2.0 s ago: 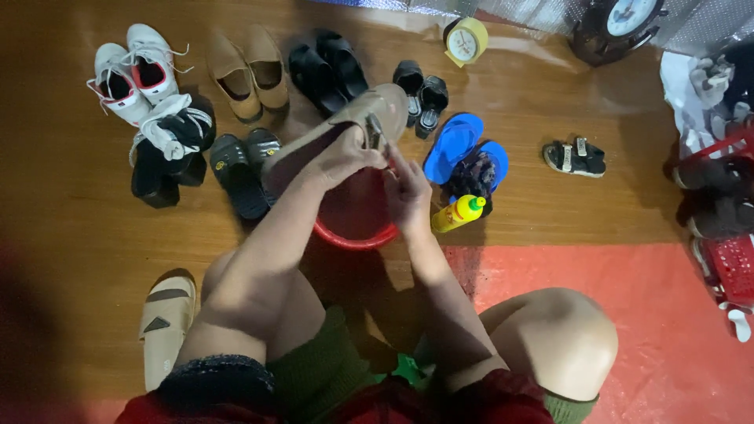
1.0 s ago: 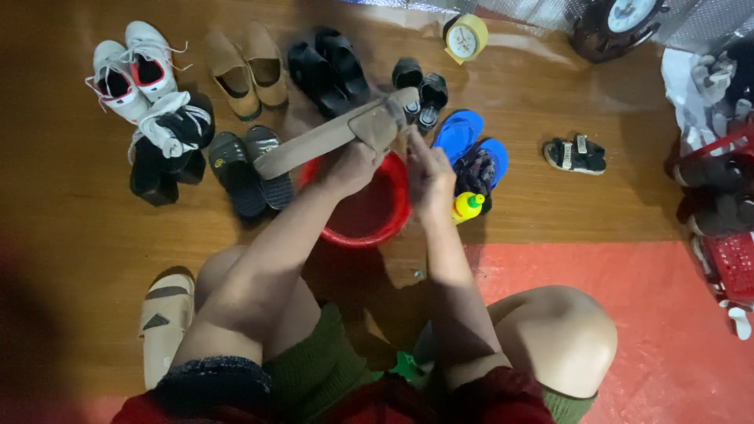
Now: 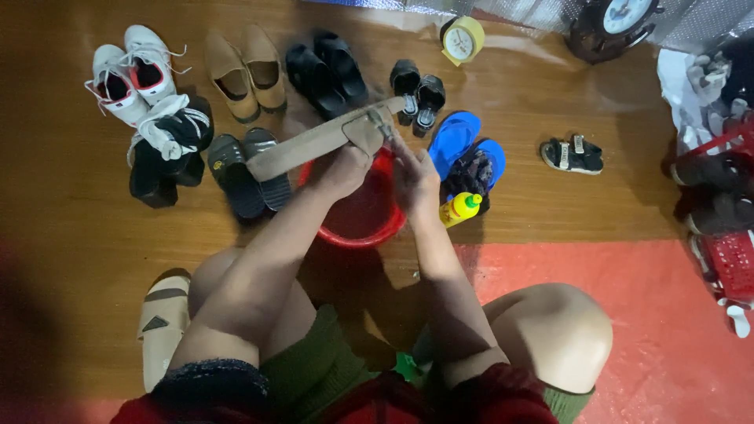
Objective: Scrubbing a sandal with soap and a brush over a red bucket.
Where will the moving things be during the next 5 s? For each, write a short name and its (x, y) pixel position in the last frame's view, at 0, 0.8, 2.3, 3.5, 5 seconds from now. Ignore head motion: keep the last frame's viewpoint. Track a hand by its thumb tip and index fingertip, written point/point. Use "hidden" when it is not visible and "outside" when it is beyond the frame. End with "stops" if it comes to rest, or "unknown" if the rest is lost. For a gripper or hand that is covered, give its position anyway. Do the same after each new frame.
white toothbrush: (390, 139) (364, 207) (371, 145) (382, 146) (373, 149)
left hand: (372, 157)/(366, 167) (362, 169)/(339, 179) (364, 155)/(354, 164) (361, 157)/(350, 175) (366, 154)/(357, 165)
right hand: (395, 161)/(391, 137) (362, 197)/(366, 199) (377, 162)/(369, 144) (389, 164)/(382, 146) (387, 168)/(380, 152)

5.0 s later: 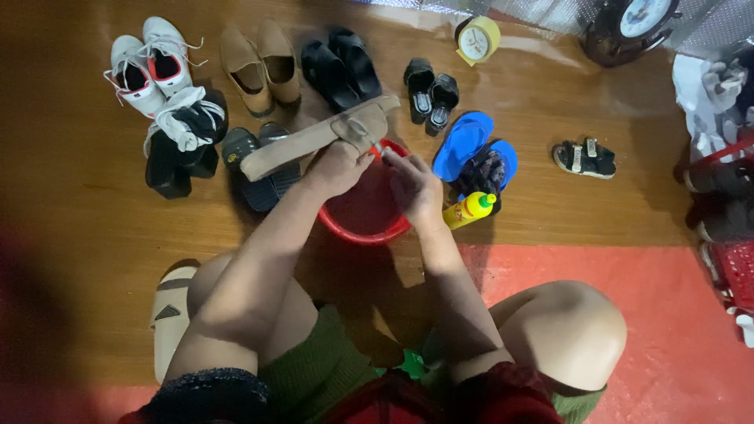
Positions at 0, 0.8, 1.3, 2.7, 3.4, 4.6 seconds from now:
beige slide sandal: (322, 135) (321, 132) (342, 133) (337, 139) (327, 123) (342, 134)
white toothbrush: (379, 150) (384, 144) (376, 153) (390, 138) (359, 162) (391, 140)
left hand: (372, 155)/(363, 165) (370, 153)/(355, 159) (326, 86)/(357, 114) (303, 76)/(341, 99) (269, 82)/(325, 74) (339, 98)/(343, 112)
right hand: (394, 169)/(386, 153) (397, 167)/(390, 152) (382, 174)/(378, 157) (402, 146)/(407, 152) (375, 179)/(374, 174) (393, 169)/(391, 149)

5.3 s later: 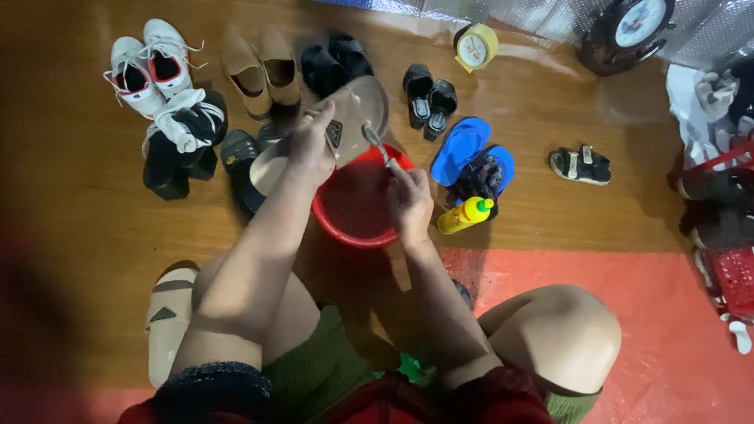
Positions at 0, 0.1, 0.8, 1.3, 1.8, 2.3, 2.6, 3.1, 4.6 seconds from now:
beige slide sandal: (332, 133) (334, 134) (329, 128) (335, 124) (333, 128) (344, 140) (351, 138) (355, 131) (343, 135)
white toothbrush: (386, 158) (387, 146) (377, 162) (367, 157) (365, 167) (392, 121) (407, 125) (420, 102) (397, 128)
left hand: (329, 92)/(333, 102) (329, 89)/(342, 102) (293, 88)/(330, 82) (300, 87)/(349, 84) (283, 89)/(336, 86) (289, 83)/(353, 91) (308, 72)/(353, 87) (350, 105)/(348, 108) (334, 100)/(323, 113)
right hand: (391, 182)/(389, 164) (394, 177)/(392, 158) (387, 182)/(385, 171) (382, 173)/(382, 174) (376, 190)/(377, 169) (383, 147)/(393, 118) (380, 147)/(384, 131) (388, 137)/(408, 100) (397, 149)/(396, 129)

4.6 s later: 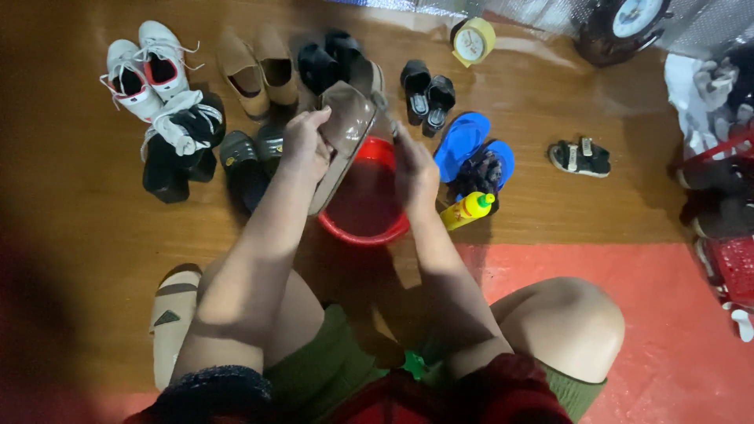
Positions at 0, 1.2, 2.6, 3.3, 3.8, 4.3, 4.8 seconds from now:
beige slide sandal: (339, 134) (335, 130) (307, 129) (306, 121) (332, 143) (330, 138) (336, 137)
white toothbrush: (394, 127) (384, 145) (400, 131) (411, 126) (374, 212) (375, 164) (383, 166)
left hand: (330, 99)/(320, 113) (326, 104)/(320, 113) (359, 126)/(345, 123) (347, 126)/(336, 122) (323, 95)/(332, 111) (288, 81)/(306, 102) (293, 74)/(329, 99)
right hand: (394, 147)/(392, 128) (386, 169)/(387, 145) (405, 155)/(403, 136) (413, 150)/(414, 127) (385, 220)/(382, 217) (389, 181)/(383, 166) (394, 183)/(386, 177)

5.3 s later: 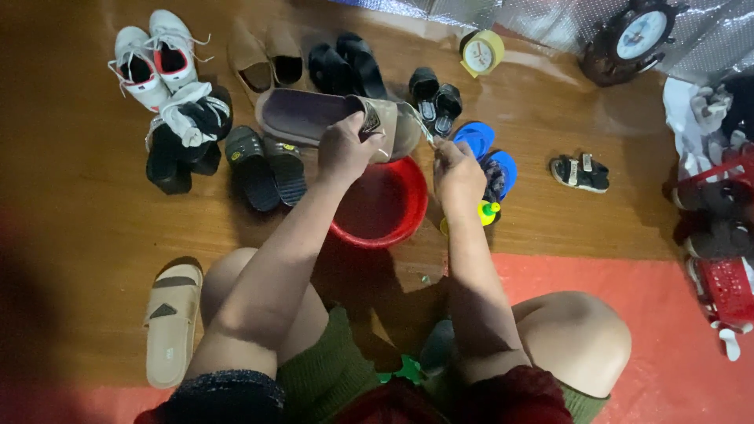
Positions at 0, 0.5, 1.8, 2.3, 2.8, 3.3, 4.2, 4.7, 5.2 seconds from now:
beige slide sandal: (335, 120) (327, 107) (318, 106) (317, 107) (363, 115) (368, 151) (434, 101) (399, 91) (400, 83)
white toothbrush: (429, 137) (423, 150) (422, 158) (422, 158) (433, 164) (429, 183) (456, 176) (441, 165) (432, 150)
left hand: (382, 136)/(367, 130) (368, 128)/(360, 120) (357, 128)/(353, 120) (354, 126)/(349, 121) (386, 157)/(379, 147) (441, 303)/(443, 295) (417, 170)/(416, 159) (397, 141)/(397, 141) (385, 124)/(377, 132)
right hand: (437, 162)/(431, 153) (432, 176)/(426, 172) (433, 181)/(427, 177) (433, 179)/(425, 168) (416, 173)/(418, 171) (407, 187)/(408, 194) (433, 173)/(432, 182) (409, 178)/(415, 175) (401, 183)/(407, 179)

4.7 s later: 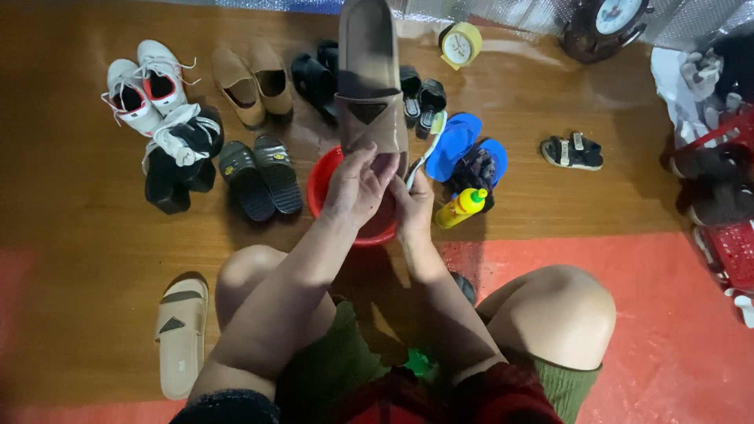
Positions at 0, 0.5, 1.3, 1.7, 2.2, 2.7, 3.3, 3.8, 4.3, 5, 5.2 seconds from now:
beige slide sandal: (370, 92) (368, 84) (370, 112) (359, 123) (337, 117) (339, 125) (338, 134) (342, 135) (336, 134) (363, 158) (358, 159)
white toothbrush: (422, 160) (408, 146) (406, 128) (389, 148) (378, 148) (392, 139) (365, 144) (373, 141) (384, 148) (351, 181) (344, 178)
left hand: (371, 141)/(371, 142) (357, 126)/(351, 134) (344, 141)/(338, 149) (338, 151)/(337, 155) (330, 137)/(317, 147) (326, 139)/(313, 144) (335, 137)/(326, 135) (326, 128)/(321, 129) (314, 121)/(312, 123) (350, 143)/(347, 147) (339, 143)/(339, 146)
right hand: (391, 176)/(397, 173) (380, 182)/(387, 178) (410, 151)/(405, 137) (393, 164)/(390, 153) (383, 171)/(381, 157) (398, 153)/(392, 152) (383, 158)/(375, 150) (387, 158)/(379, 147) (394, 175)/(391, 164) (424, 197)/(429, 203) (441, 221)/(483, 229)

